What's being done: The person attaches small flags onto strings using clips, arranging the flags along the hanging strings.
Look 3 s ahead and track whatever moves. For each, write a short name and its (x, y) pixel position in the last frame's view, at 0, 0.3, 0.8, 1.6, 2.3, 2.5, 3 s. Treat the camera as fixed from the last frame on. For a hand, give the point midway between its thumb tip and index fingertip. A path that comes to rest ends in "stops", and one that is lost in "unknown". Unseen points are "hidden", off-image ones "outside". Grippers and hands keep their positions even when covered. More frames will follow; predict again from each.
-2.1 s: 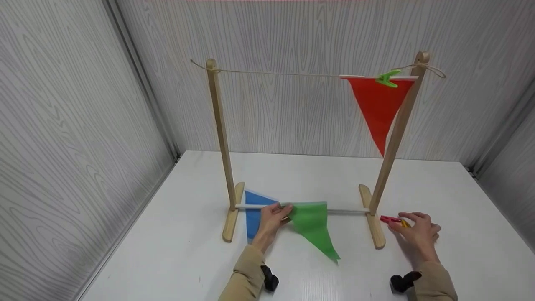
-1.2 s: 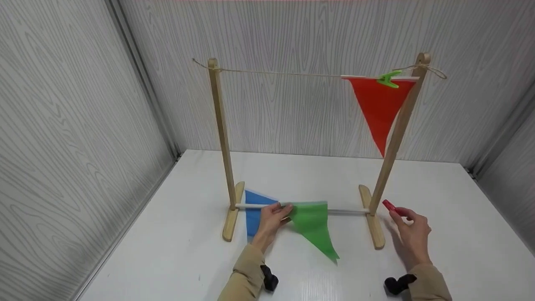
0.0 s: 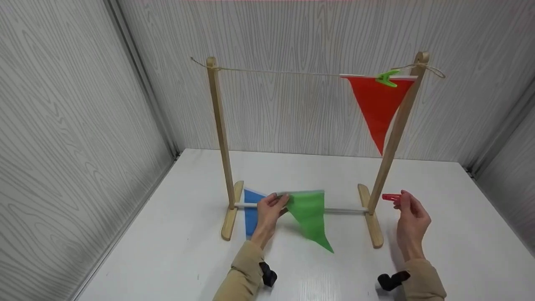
green triangular flag: (310, 211) (309, 205) (308, 193) (308, 174) (309, 157) (310, 152) (311, 138)
red clothespin: (392, 197) (390, 196) (386, 188) (369, 167) (358, 136) (355, 129) (349, 104)
left hand: (285, 191) (284, 187) (283, 176) (279, 155) (279, 137) (279, 132) (279, 116)
right hand: (398, 188) (396, 187) (392, 181) (375, 159) (365, 128) (362, 120) (355, 94)

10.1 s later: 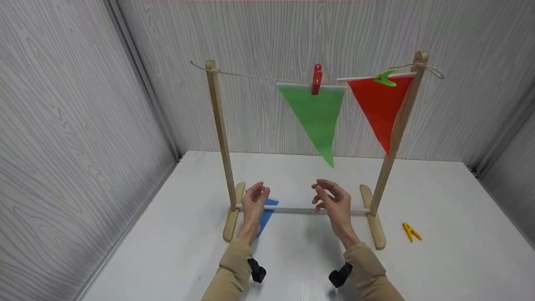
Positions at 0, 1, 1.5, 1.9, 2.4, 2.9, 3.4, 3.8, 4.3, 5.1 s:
blue triangular flag: (265, 214) (265, 214) (261, 209) (269, 213) (280, 221) (289, 224) (292, 228) (294, 231) (296, 235) (297, 236)
left hand: (262, 182) (264, 206) (264, 212) (264, 217) (273, 223) (284, 223) (288, 221) (286, 225) (290, 224) (290, 220)
right hand: (313, 181) (312, 208) (311, 213) (311, 214) (311, 214) (310, 216) (311, 216) (311, 217) (310, 220) (311, 223)

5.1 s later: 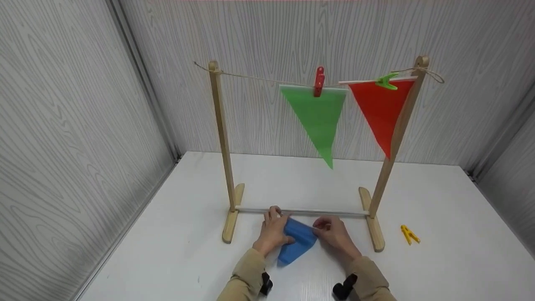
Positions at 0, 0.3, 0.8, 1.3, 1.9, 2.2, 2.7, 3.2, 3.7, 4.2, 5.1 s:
blue triangular flag: (298, 237) (298, 237) (303, 236) (311, 238) stops
yellow clothespin: (409, 234) (409, 234) (409, 234) (409, 234) (409, 234) (409, 234) (409, 234) (409, 234) (409, 234) (406, 229) (397, 225)
right hand: (310, 225) (310, 223) (315, 214) (318, 210) (325, 209) (354, 209) (407, 220) (409, 232) (408, 234) (406, 225) (400, 211)

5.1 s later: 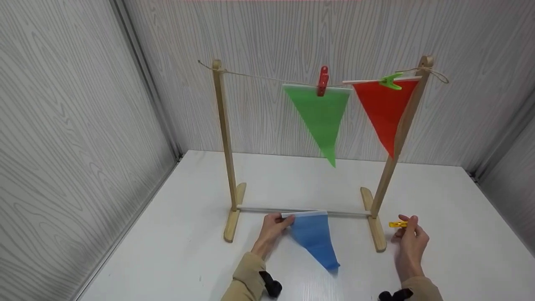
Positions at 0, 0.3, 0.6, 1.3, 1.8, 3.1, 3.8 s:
blue triangular flag: (315, 235) (315, 234) (311, 230) (300, 210) (291, 198) (273, 159) (265, 139)
yellow clothespin: (399, 225) (389, 220) (383, 218) (369, 207) (359, 198) (324, 143) (299, 111)
left hand: (286, 217) (288, 216) (284, 213) (273, 198) (266, 184) (243, 143) (232, 119)
right hand: (402, 212) (393, 206) (387, 205) (374, 196) (365, 187) (331, 132) (305, 102)

